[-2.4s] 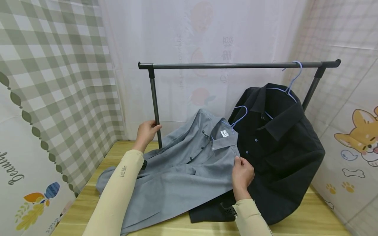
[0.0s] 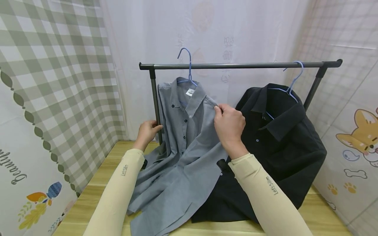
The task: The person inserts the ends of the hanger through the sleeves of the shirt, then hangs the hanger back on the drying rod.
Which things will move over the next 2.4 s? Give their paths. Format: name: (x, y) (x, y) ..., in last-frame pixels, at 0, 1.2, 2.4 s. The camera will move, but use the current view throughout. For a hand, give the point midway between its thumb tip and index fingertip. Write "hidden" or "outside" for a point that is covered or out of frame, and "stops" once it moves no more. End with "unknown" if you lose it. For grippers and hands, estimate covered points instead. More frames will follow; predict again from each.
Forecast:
gray button-up shirt: (183, 151) (179, 159) (180, 159)
blue clothes hanger: (190, 77) (172, 89) (173, 90)
right hand: (220, 106) (206, 136) (211, 175)

